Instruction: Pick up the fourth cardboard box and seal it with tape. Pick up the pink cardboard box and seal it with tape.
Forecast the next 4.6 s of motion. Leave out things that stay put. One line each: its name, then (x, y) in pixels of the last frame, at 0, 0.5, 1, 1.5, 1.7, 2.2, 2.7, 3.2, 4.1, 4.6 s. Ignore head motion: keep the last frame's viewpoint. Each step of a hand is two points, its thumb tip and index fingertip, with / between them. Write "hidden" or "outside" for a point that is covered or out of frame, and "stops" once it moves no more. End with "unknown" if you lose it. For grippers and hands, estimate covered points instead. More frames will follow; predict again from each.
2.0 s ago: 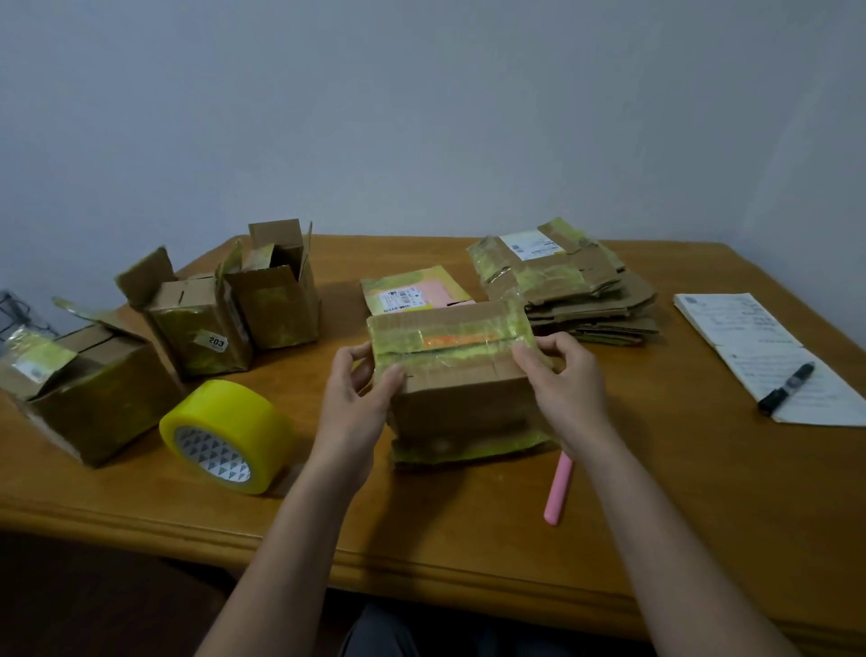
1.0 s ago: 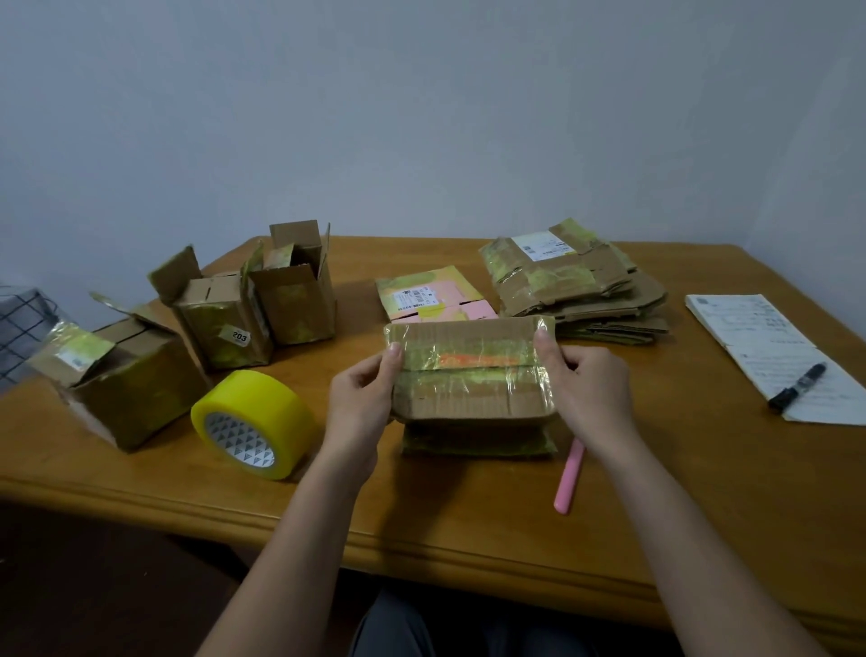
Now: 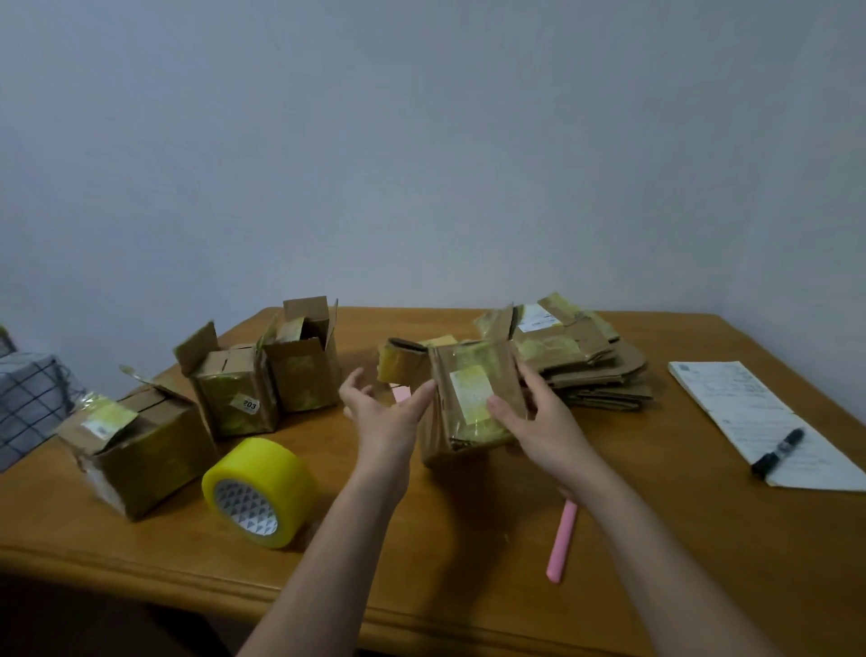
small brown cardboard box: (467, 386) (470, 340) (437, 297) (432, 328) stops
pink cardboard box: (402, 393) (402, 393) (402, 393) (402, 393) (402, 393) (431, 367) (417, 431) (443, 520) (453, 497) (466, 483)
left hand: (432, 379)/(375, 361) (433, 323)/(418, 293) (411, 305)/(408, 279) (390, 343)/(366, 329) (388, 380)/(384, 382) (396, 424)/(392, 423) (402, 404)/(397, 400) (462, 415)/(452, 404) (384, 416)/(369, 381) (400, 410)/(392, 410)
right hand: (482, 394)/(507, 349) (481, 359)/(508, 291) (453, 317)/(469, 273) (440, 353)/(438, 313) (444, 382)/(429, 372) (451, 434)/(433, 418) (449, 416)/(442, 401) (479, 365)/(501, 347) (499, 416)/(509, 376) (515, 415)/(524, 363)

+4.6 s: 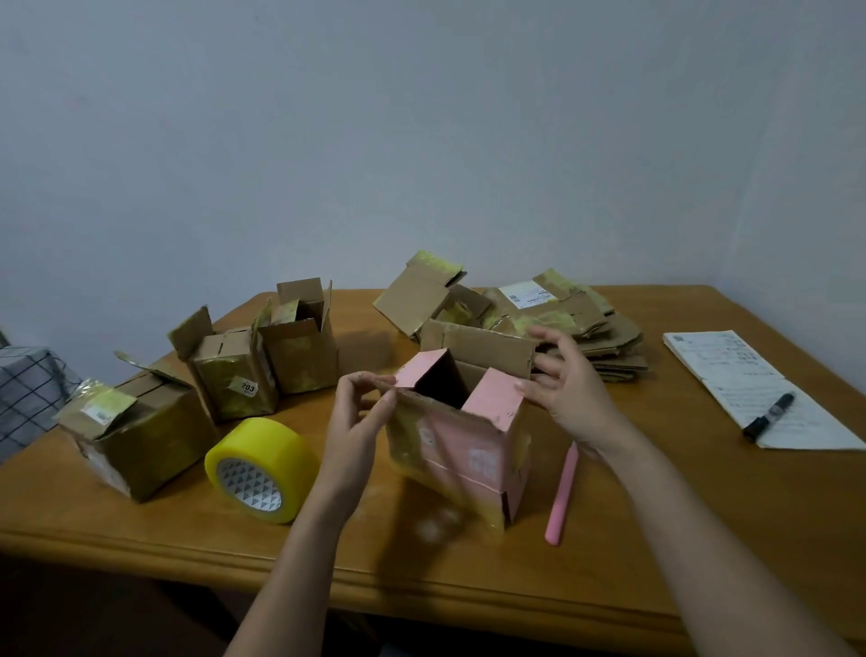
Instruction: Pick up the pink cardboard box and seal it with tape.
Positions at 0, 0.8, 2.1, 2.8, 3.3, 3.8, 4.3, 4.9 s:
pink cardboard box: (460, 427) (455, 441) (459, 462) (464, 467) (463, 466) (461, 463) (457, 460) (446, 444)
left hand: (398, 385)/(389, 386) (407, 386)/(383, 349) (414, 423)/(404, 400) (425, 444)/(419, 406) (429, 443)/(422, 413) (422, 426)/(409, 392) (359, 412)/(351, 382) (226, 465)/(197, 429)
right hand: (512, 387)/(520, 336) (510, 397)/(497, 382) (504, 391)/(481, 386) (512, 429)/(499, 397) (511, 424)/(496, 414) (509, 404)/(504, 376) (486, 391)/(490, 363) (334, 472)/(314, 444)

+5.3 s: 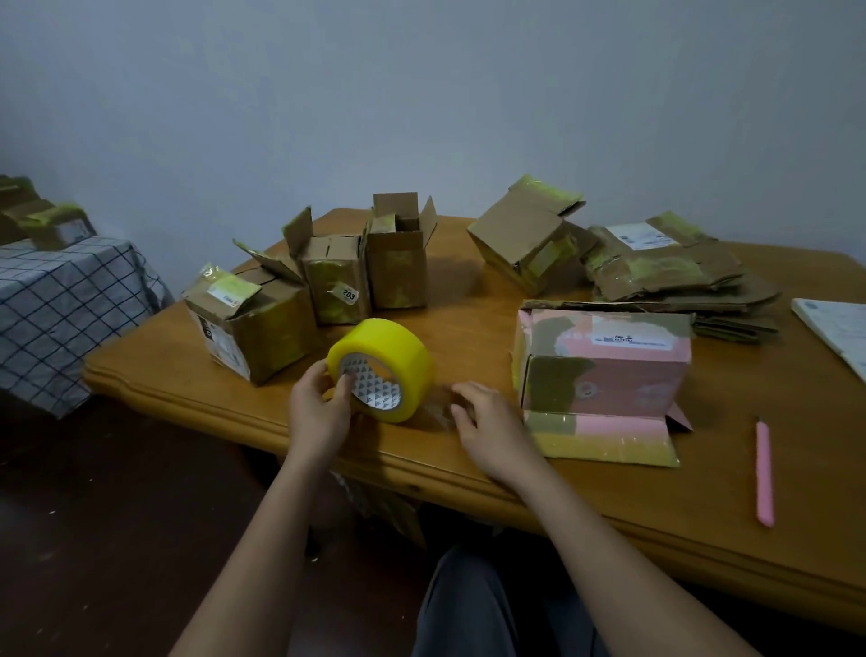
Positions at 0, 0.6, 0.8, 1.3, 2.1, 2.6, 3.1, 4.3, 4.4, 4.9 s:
yellow tape roll: (380, 370) (377, 370) (380, 371) (375, 368) (370, 369) (372, 370) (367, 306) (608, 259) (604, 275) (590, 291)
left hand: (350, 367)/(351, 356) (346, 372)/(343, 354) (348, 372)/(345, 354) (343, 372)/(339, 354) (337, 375)/(341, 361) (339, 375)/(339, 362) (337, 320)/(339, 319) (570, 248)/(560, 219) (564, 265)/(564, 238) (560, 318)/(541, 273)
right hand: (452, 403)/(446, 383) (438, 401)/(431, 402) (440, 399)/(438, 404) (454, 404)/(451, 371) (443, 402)/(430, 397) (451, 394)/(440, 401) (477, 315)/(461, 275) (672, 288)/(678, 279) (666, 300)/(671, 292) (674, 317)/(677, 315)

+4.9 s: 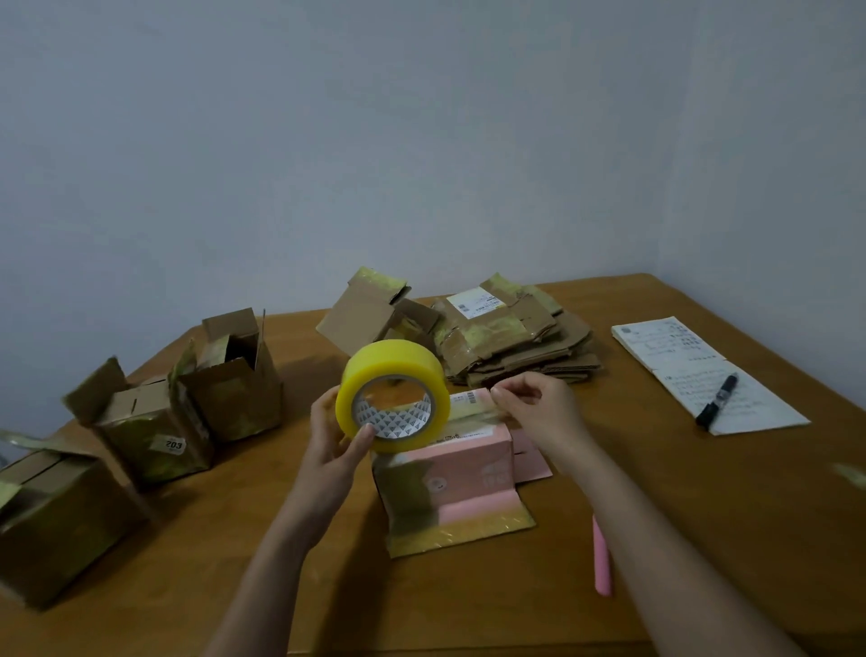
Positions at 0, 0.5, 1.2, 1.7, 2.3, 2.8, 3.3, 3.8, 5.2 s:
pink cardboard box: (449, 469) (449, 469) (449, 469) (449, 469) (449, 469) (455, 475) (453, 486) (448, 487) (443, 480)
yellow tape roll: (394, 397) (405, 389) (416, 382) (423, 379) (417, 381) (416, 383) (410, 391) (412, 391) (321, 447)
left hand: (373, 430)/(353, 384) (378, 414)/(363, 374) (394, 415)/(389, 380) (398, 412)/(394, 373) (395, 414)/(390, 381) (397, 416)/(388, 383) (392, 427)/(379, 389) (393, 431)/(384, 400) (278, 478)/(271, 435)
right hand: (492, 390)/(493, 388) (500, 395)/(507, 390) (501, 398)/(507, 417) (516, 383)/(517, 400) (510, 399)/(505, 414) (508, 405)/(501, 426) (507, 409)/(511, 402) (455, 447)/(473, 393) (411, 491)/(411, 421)

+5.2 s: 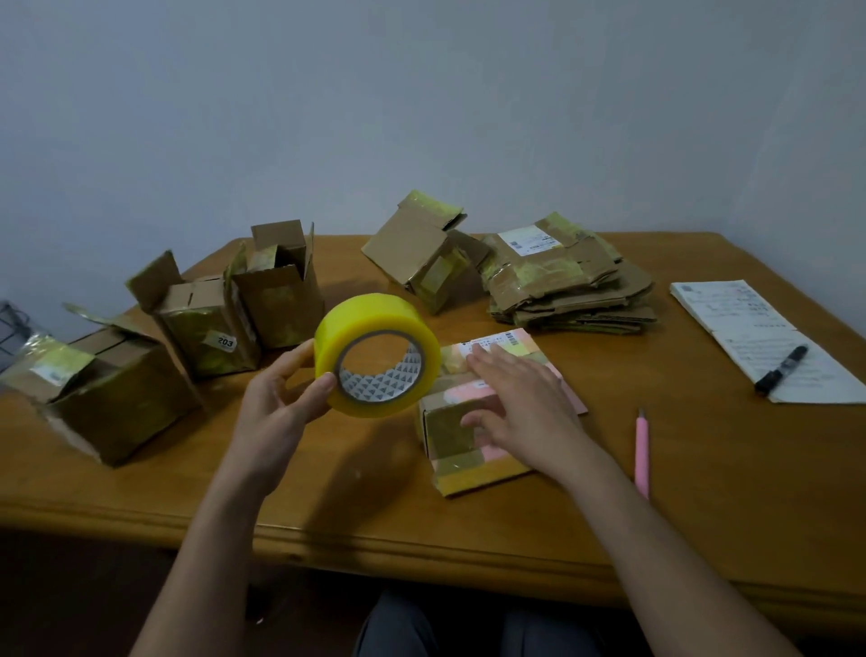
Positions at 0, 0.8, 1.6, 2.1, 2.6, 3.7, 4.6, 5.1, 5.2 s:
pink cardboard box: (487, 406) (483, 401) (487, 393) (504, 383) (511, 378) (498, 376) (476, 361) stops
yellow tape roll: (377, 355) (360, 418) (363, 435) (374, 433) (363, 439) (378, 434) (371, 436) stops
pink utility knife: (641, 455) (641, 455) (641, 455) (641, 455) (641, 455) (641, 455) (621, 418) (497, 394) (495, 393)
left hand: (335, 378)/(329, 337) (328, 441)/(317, 402) (378, 372)/(375, 375) (405, 369)/(396, 371) (407, 379)/(390, 387) (410, 368)/(408, 375) (406, 368)/(403, 376) (400, 367)/(396, 376) (398, 366)/(393, 375)
right hand: (455, 411)/(461, 346) (438, 418)/(437, 348) (424, 404)/(430, 360) (448, 393)/(452, 358) (459, 385)/(457, 352) (439, 374)/(457, 349) (617, 424)/(624, 411) (457, 389)/(452, 378) (454, 392)/(451, 384)

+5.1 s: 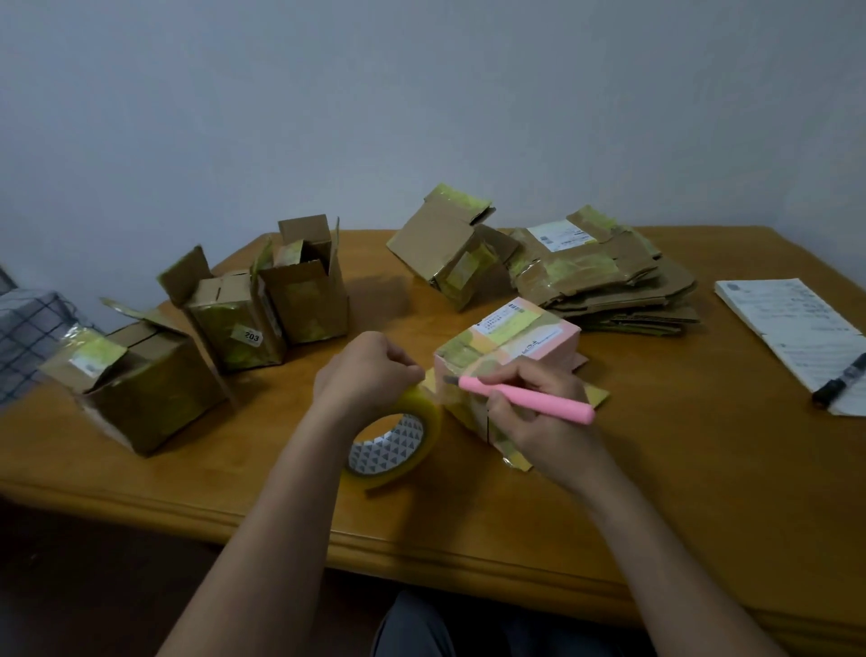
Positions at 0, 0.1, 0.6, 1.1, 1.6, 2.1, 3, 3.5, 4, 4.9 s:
yellow tape roll: (388, 436) (387, 436) (388, 438) (378, 441) (377, 448) (380, 456) (325, 436) (276, 422) (317, 422) (317, 422)
pink utility knife: (525, 398) (524, 397) (507, 390) (498, 377) (615, 425) (595, 455) (595, 455) (595, 455) (595, 455) hidden
left hand: (424, 366)/(419, 375) (422, 365)/(417, 375) (422, 366)/(419, 375) (411, 365)/(408, 378) (410, 368)/(403, 385) (430, 379)/(423, 397) (293, 453)/(280, 394) (267, 408)/(288, 355) (319, 397)/(330, 337) (468, 414)/(494, 378)
right hand: (483, 391)/(477, 380) (480, 394)/(477, 386) (472, 370)/(479, 399) (467, 357)/(468, 382) (599, 420)/(590, 388) (427, 413)/(424, 431) (395, 411)/(398, 446) (367, 429)/(384, 463) (425, 429)/(446, 424) (491, 400)/(512, 374)

